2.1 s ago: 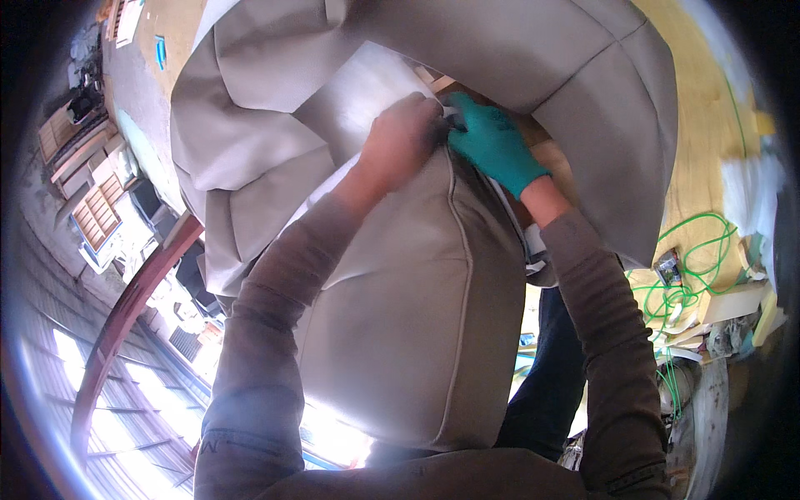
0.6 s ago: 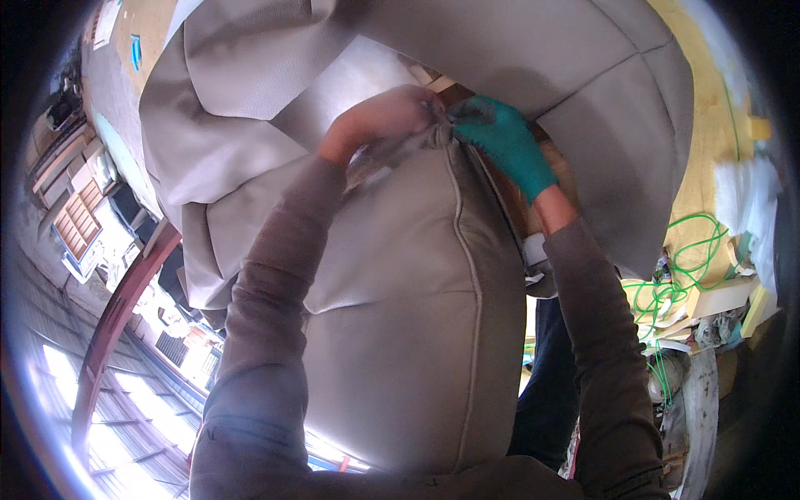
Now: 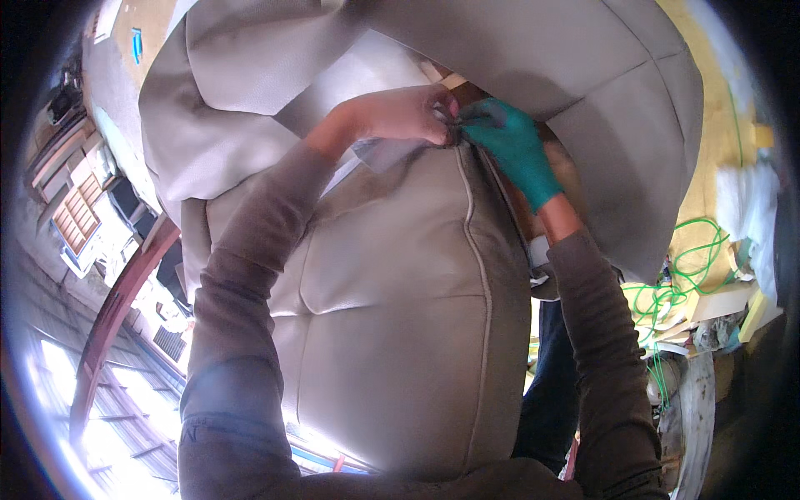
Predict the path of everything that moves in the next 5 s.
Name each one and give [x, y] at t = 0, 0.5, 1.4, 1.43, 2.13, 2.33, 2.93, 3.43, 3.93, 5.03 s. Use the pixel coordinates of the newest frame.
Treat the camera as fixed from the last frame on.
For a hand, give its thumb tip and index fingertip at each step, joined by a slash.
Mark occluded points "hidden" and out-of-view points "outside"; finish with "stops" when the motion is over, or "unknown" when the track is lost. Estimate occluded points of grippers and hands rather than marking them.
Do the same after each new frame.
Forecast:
grey-taupe leather sofa cover: [422, 272] [426, 270] [417, 269] [416, 269] [406, 264] [410, 266] [420, 266] [411, 268] [407, 269] [395, 263]
left hand: [440, 131]/[448, 114] [440, 121]/[453, 110] [414, 130]/[415, 118] [414, 128]/[415, 117] [417, 128]/[425, 116] [423, 119]/[432, 102] [436, 116]/[431, 107] [453, 133]/[423, 136] [431, 133]/[421, 132] [435, 123]/[421, 122]
right hand: [466, 127]/[465, 115] [470, 126]/[466, 119] [465, 128]/[467, 113] [468, 134]/[470, 116] [485, 164]/[488, 165] [478, 154]/[486, 157] [476, 136]/[482, 139] [462, 121]/[465, 120] [443, 113]/[453, 111] [441, 100]/[447, 102]

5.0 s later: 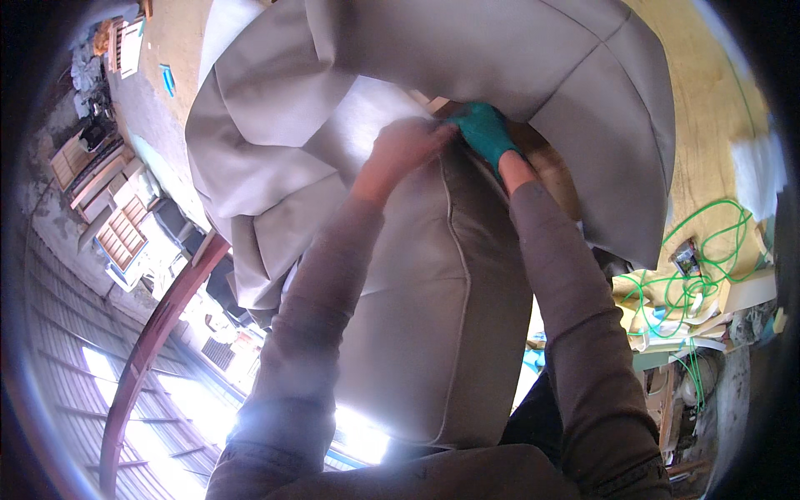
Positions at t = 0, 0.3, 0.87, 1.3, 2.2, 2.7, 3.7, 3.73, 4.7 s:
grey-taupe leather sofa cover: [415, 262] [418, 266] [427, 260] [423, 263] [436, 265] [433, 265] [409, 261] [410, 260] [420, 262]
left hand: [437, 138]/[428, 137] [441, 135]/[435, 134] [453, 125]/[443, 123] [455, 140]/[441, 143] [444, 136]/[447, 136] [434, 139]/[436, 129] [438, 133]/[433, 126] [438, 132]/[434, 127] [441, 129]/[440, 133]
right hand: [443, 116]/[451, 116] [461, 139]/[468, 137] [477, 144]/[482, 147] [477, 140]/[480, 144] [481, 145]/[488, 146] [481, 139]/[488, 142] [469, 152]/[472, 153] [469, 152]/[472, 153] [474, 153]/[478, 156]

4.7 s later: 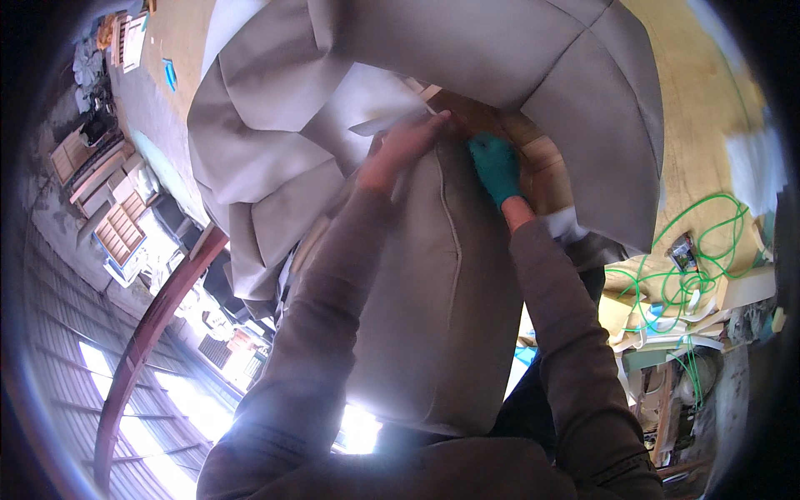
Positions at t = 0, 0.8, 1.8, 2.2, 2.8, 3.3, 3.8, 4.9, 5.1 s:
grey-taupe leather sofa cover: [415, 250] [397, 262] [385, 269] [375, 264] [377, 268] [388, 251] [383, 245] [398, 255] [405, 250]
left hand: [436, 118]/[436, 123] [493, 162]/[494, 154] [515, 214]/[518, 208] [517, 216]/[516, 203] [503, 216]/[501, 202] [500, 179]/[504, 173] [491, 177]/[498, 171] [453, 156]/[439, 157] [459, 139]/[444, 152]
right hand: [469, 143]/[474, 147] [504, 177]/[505, 172] [515, 237]/[519, 228] [514, 228]/[515, 220] [514, 232]/[514, 231] [500, 211]/[502, 195] [499, 178]/[496, 177] [495, 174]/[499, 174] [493, 170]/[497, 165]

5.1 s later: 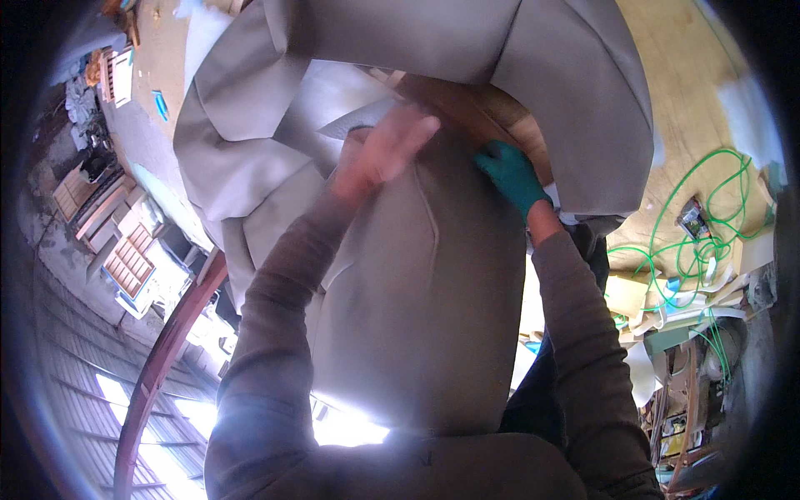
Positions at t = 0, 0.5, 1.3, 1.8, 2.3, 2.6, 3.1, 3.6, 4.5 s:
grey-taupe leather sofa cover: [394, 247] [409, 242] [418, 246] [411, 246] [397, 251] [405, 251] [417, 245] [377, 291] [377, 291]
left hand: [428, 120]/[417, 138] [427, 105]/[427, 132] [437, 98]/[439, 117] [398, 80]/[396, 100] [415, 123]/[412, 124] [409, 122]/[409, 116] [413, 106]/[412, 105] [424, 222]/[431, 177] [359, 257]/[364, 231]
right hand: [477, 155]/[482, 150] [474, 144]/[479, 138] [474, 140]/[475, 135] [454, 128]/[459, 124] [442, 130]/[447, 125] [443, 125]/[453, 125] [445, 114]/[459, 103] [574, 210]/[568, 190] [579, 343]/[573, 327]

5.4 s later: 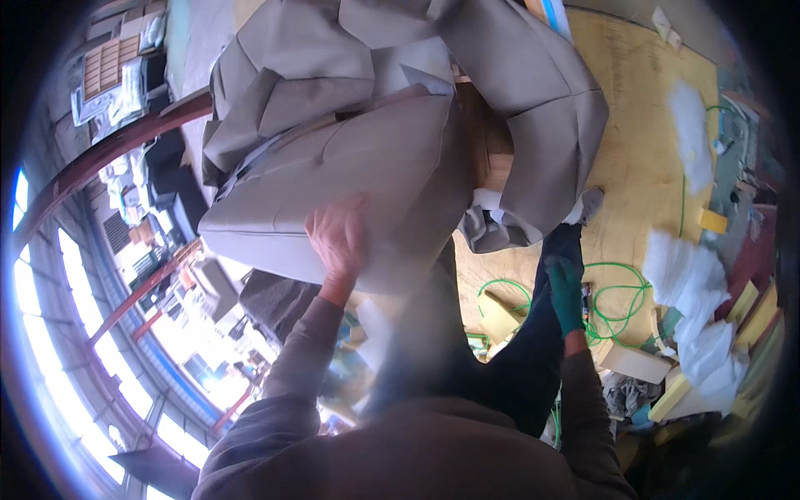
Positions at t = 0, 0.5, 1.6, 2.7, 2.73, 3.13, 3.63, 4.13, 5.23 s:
left hand: [356, 216]/[361, 203] [422, 182]/[411, 157] [377, 166]/[362, 155] [429, 194]/[411, 164] [428, 194]/[412, 167] [421, 191]/[415, 180] [318, 217]/[318, 206] [334, 198]/[325, 188] [230, 217]/[223, 225]
right hand: [552, 270]/[555, 261] [579, 295]/[583, 289] [595, 255]/[598, 253] [612, 235]/[614, 238] [611, 235]/[613, 238] [609, 232]/[612, 235] [620, 199]/[619, 195] [355, 210]/[353, 186] [419, 187]/[412, 155]

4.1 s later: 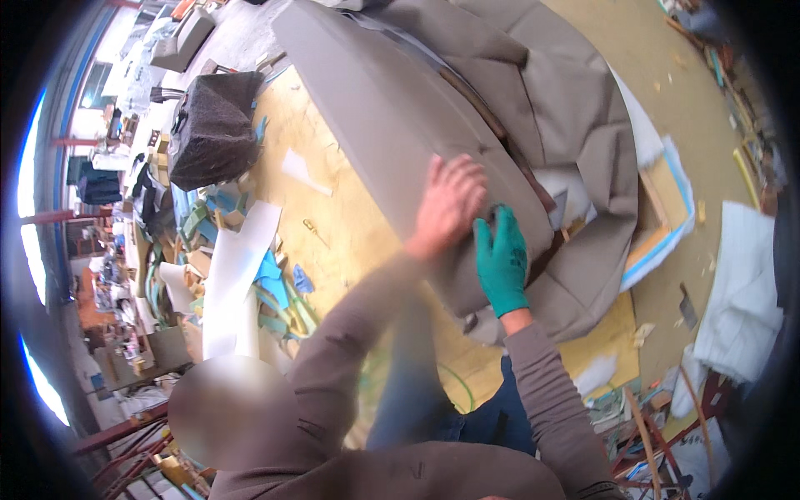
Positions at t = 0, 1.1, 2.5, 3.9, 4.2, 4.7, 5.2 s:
grey-taupe leather sofa cover: [469, 156] [469, 156] [469, 156] [426, 171] [435, 176] [441, 175] [443, 180]
left hand: [479, 196]/[481, 180] [333, 37]/[314, 29] [399, 119]/[391, 83] [538, 199]/[535, 196] [542, 206]/[543, 198] [550, 208]/[551, 205] [556, 214]/[554, 213]
right hand: [487, 228]/[500, 212] [523, 269]/[540, 251] [489, 195]/[503, 192] [438, 263]/[436, 262] [424, 268]/[423, 266] stops

